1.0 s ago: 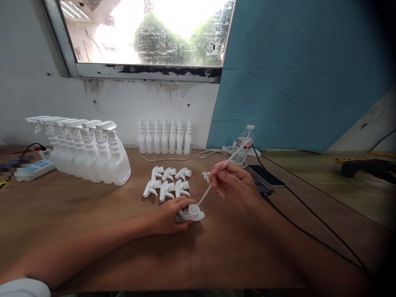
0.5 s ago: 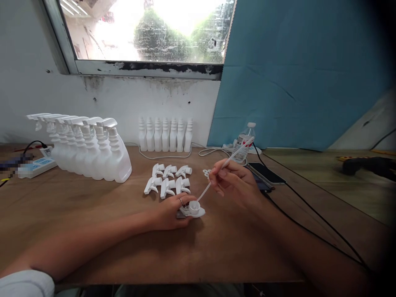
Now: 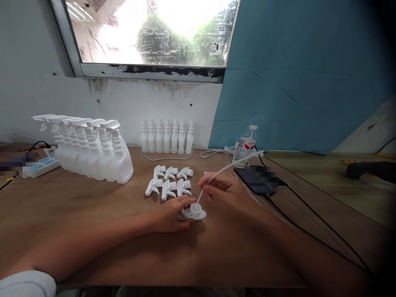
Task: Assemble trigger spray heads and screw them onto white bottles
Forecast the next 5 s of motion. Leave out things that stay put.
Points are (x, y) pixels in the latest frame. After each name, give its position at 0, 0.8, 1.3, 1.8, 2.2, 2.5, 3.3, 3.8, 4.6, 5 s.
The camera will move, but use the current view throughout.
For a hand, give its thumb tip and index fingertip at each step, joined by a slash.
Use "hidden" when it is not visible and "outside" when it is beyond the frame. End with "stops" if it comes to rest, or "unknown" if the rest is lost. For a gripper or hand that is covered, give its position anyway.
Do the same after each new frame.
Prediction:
white trigger spray head: (195, 213) (194, 212) (201, 197) (226, 173) (248, 168) (252, 165) outside (376, 114) (211, 145) (207, 144)
thin translucent dip tube: (225, 168) (226, 173) (227, 156) hidden hidden hidden (288, 116) (267, 133) hidden hidden
white plastic bottle: (144, 138) (144, 138) (144, 138) (144, 138) (149, 134) (150, 133) (188, 139) (188, 149) (203, 193) (203, 194)
left hand: (190, 222)/(198, 204) (191, 222)/(198, 206) (201, 199)/(198, 179) (145, 133)/(145, 131) (146, 139)/(140, 137) (146, 138)/(142, 137) (167, 157)/(169, 144) (170, 165)/(174, 150) (187, 201)/(193, 185) (183, 128)/(188, 124)
right hand: (204, 186)/(201, 186) (196, 203)/(199, 210) (212, 195)/(196, 190) (235, 179)/(226, 170) (246, 176)/(246, 165) (247, 173)/(250, 162) outside/(394, 104) (376, 130)/(341, 117) (219, 156)/(204, 158) (215, 157)/(202, 158)

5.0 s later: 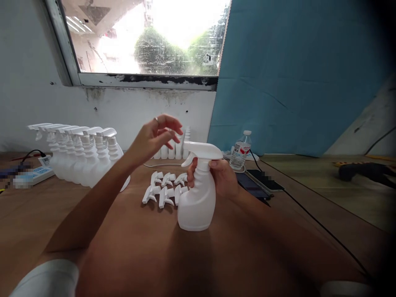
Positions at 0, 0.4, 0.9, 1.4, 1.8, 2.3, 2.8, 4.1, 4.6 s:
white trigger spray head: (202, 152) (208, 153) (205, 157) (208, 157) (210, 156) (210, 157) (211, 158) hidden (8, 136)
white plastic bottle: (198, 202) (199, 204) (196, 207) (202, 209) (204, 208) (203, 209) (202, 210) hidden (34, 171)
left hand: (178, 136)/(182, 133) (214, 147)/(210, 149) (205, 149)/(197, 155) (205, 149)/(199, 155) stops
right hand: (210, 164)/(197, 165) (208, 163)/(195, 165) (203, 169)/(193, 169) (200, 168)/(195, 171) (200, 168)/(194, 173) (204, 167)/(195, 170) (195, 175)/(190, 174) (224, 176)/(216, 166) (232, 171)/(230, 168)

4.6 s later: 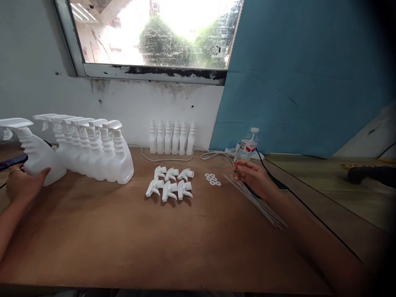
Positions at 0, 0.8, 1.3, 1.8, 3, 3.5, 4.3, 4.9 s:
white trigger spray head: (17, 125) (26, 125) stops
white trigger spray head: (184, 189) (184, 189) (190, 188) (207, 206) (205, 212) stops
small white ring washer: (218, 183) (218, 183) (222, 188) (223, 191) (203, 203) hidden hidden hidden
left hand: (54, 169)/(29, 171) (137, 187)/(141, 183) (191, 200)/(192, 194) (194, 215)/(198, 210) (192, 212)/(201, 207) stops
right hand: (239, 168)/(236, 165) (225, 183)/(224, 184) (224, 191)/(220, 190) (222, 191)/(220, 192) (213, 210)/(205, 207) (211, 213)/(205, 211) (209, 214)/(199, 202) (224, 187)/(221, 187)

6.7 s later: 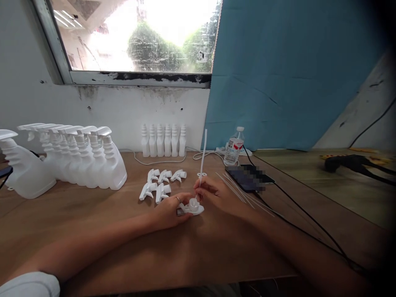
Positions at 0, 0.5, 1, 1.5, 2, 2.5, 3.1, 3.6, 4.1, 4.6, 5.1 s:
white trigger spray head: (192, 207) (193, 207) (192, 208) (191, 206) (191, 208) (191, 204) (211, 186) (231, 187) (233, 185) (245, 180) (240, 191)
white plastic bottle: (145, 142) (145, 142) (145, 142) (145, 142) (145, 142) (145, 142) (145, 142) (145, 142) (145, 140) (143, 128) (169, 135)
thin translucent dip tube: (203, 161) (198, 165) (205, 164) (201, 161) (201, 165) (184, 167) (216, 142) (213, 143) (214, 141) (217, 140) (209, 146)
left hand: (190, 216)/(193, 199) (190, 217)/(194, 199) (190, 217)/(195, 198) (191, 215)/(195, 198) (191, 215)/(196, 199) (191, 212)/(192, 191) (179, 158)/(177, 153) (148, 149)/(141, 143) (147, 148)/(143, 146) (141, 141)/(137, 133) (158, 144)/(159, 133)
right hand: (198, 189)/(198, 191) (196, 191)/(196, 194) (196, 195)/(200, 200) (194, 194)/(198, 199) (191, 196)/(197, 202) (203, 196)/(197, 187) (215, 189)/(209, 181) (224, 191)/(228, 177) (225, 189)/(232, 174) (234, 187)/(241, 171) (232, 197)/(235, 181)

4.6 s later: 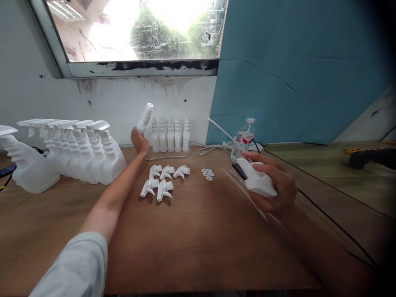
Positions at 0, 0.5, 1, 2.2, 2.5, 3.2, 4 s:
white trigger spray head: (257, 180) (251, 193) hidden (211, 140) (211, 142) stops
white plastic bottle: (144, 121) (170, 128) (204, 156) (197, 195) (198, 197) (193, 200) (195, 200)
thin translucent dip tube: (224, 132) (213, 139) hidden hidden hidden hidden hidden
left hand: (142, 136)/(137, 127) (159, 138)/(160, 126) (180, 163)/(186, 149) (221, 131)/(221, 133) (218, 135)/(214, 138) (216, 138)/(209, 141) (216, 140)/(207, 141)
right hand: (243, 187)/(253, 169) (241, 199)/(245, 181) unknown

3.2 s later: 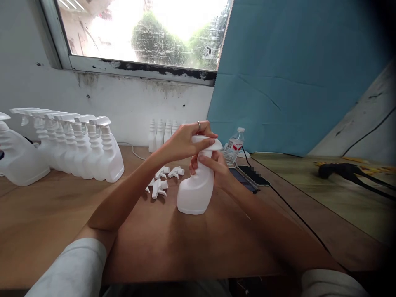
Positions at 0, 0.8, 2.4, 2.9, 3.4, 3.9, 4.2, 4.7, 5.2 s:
white trigger spray head: (209, 146) (209, 146) hidden hidden (13, 122) stops
white plastic bottle: (196, 188) (196, 189) hidden hidden (44, 161) stops
small white ring washer: hidden hidden (202, 179) (202, 179) (202, 179) (202, 179) (202, 178) (204, 186) (204, 188)
right hand: (201, 157)/(200, 160) (201, 157)/(199, 158) (225, 165)/(224, 162) (222, 170)/(221, 168) (217, 176)/(216, 175) (213, 185)/(208, 183) (205, 189)/(200, 180) (206, 189)/(204, 191) (206, 189)/(205, 192)

